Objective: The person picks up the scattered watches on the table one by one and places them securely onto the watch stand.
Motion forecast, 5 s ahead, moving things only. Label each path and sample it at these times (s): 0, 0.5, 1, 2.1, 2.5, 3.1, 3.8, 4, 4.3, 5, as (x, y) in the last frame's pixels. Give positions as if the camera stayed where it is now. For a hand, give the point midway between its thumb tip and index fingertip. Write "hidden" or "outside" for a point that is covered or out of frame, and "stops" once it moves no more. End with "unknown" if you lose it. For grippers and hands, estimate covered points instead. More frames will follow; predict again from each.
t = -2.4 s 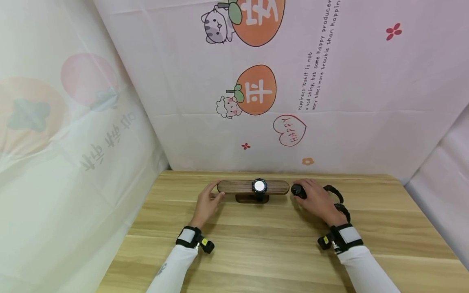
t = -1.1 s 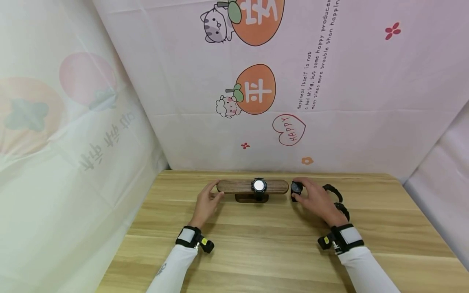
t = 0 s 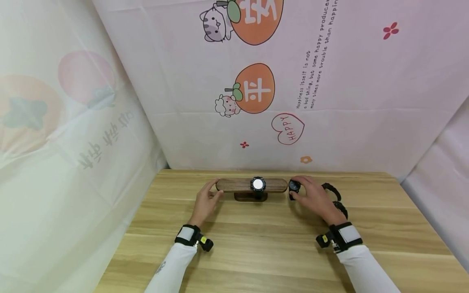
black watch with glossy round face: (294, 187) (292, 187) (289, 186) (286, 186) (286, 187) (284, 186) stops
right hand: (296, 186) (294, 185) (291, 185) (288, 186) (288, 186) (286, 185) (285, 186) stops

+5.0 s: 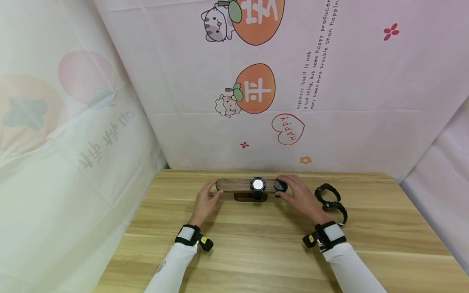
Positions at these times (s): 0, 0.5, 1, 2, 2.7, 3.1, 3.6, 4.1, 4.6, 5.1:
left hand: (225, 185) (225, 185) (225, 185) (225, 185) (226, 185) (226, 185) (226, 185) (226, 184) (223, 186) (224, 197)

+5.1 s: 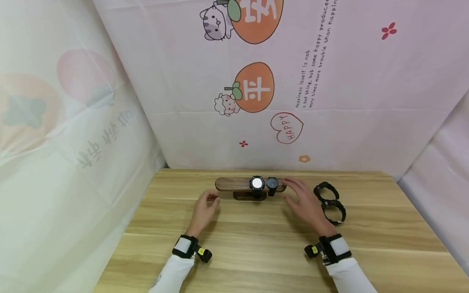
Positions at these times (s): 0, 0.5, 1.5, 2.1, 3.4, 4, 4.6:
chunky black sports watch: (333, 212) (333, 212) (333, 212) (334, 213) (330, 213) (326, 214) (321, 215)
left hand: (223, 196) (236, 204) (243, 210) (244, 211) stops
right hand: (287, 189) (306, 196) (342, 202) (344, 205) (344, 208) (340, 209) (334, 210)

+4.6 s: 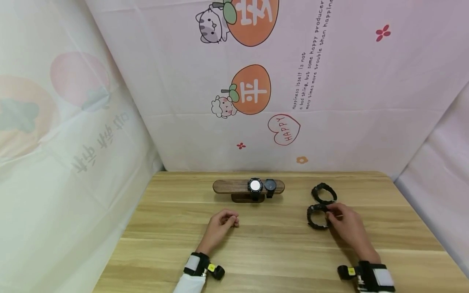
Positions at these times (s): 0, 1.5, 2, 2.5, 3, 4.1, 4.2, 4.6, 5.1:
chunky black sports watch: (319, 216) (302, 219) (295, 220) (287, 221) (281, 222) (272, 218) stops
left hand: (241, 216) (243, 216) (248, 216) (256, 213) (266, 209) (267, 210) stops
right hand: (331, 211) (315, 213) (307, 214) (300, 215) (294, 216) (283, 211) stops

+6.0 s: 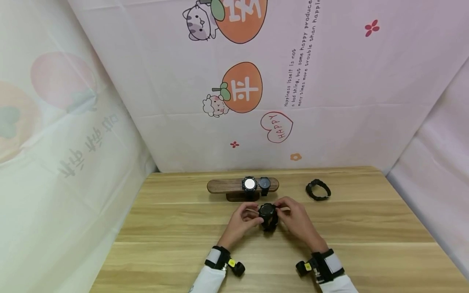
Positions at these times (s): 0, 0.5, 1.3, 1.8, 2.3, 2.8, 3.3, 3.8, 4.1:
right hand: (280, 208) (276, 208) (275, 209) (276, 209) (282, 195) (280, 185) (275, 186) stops

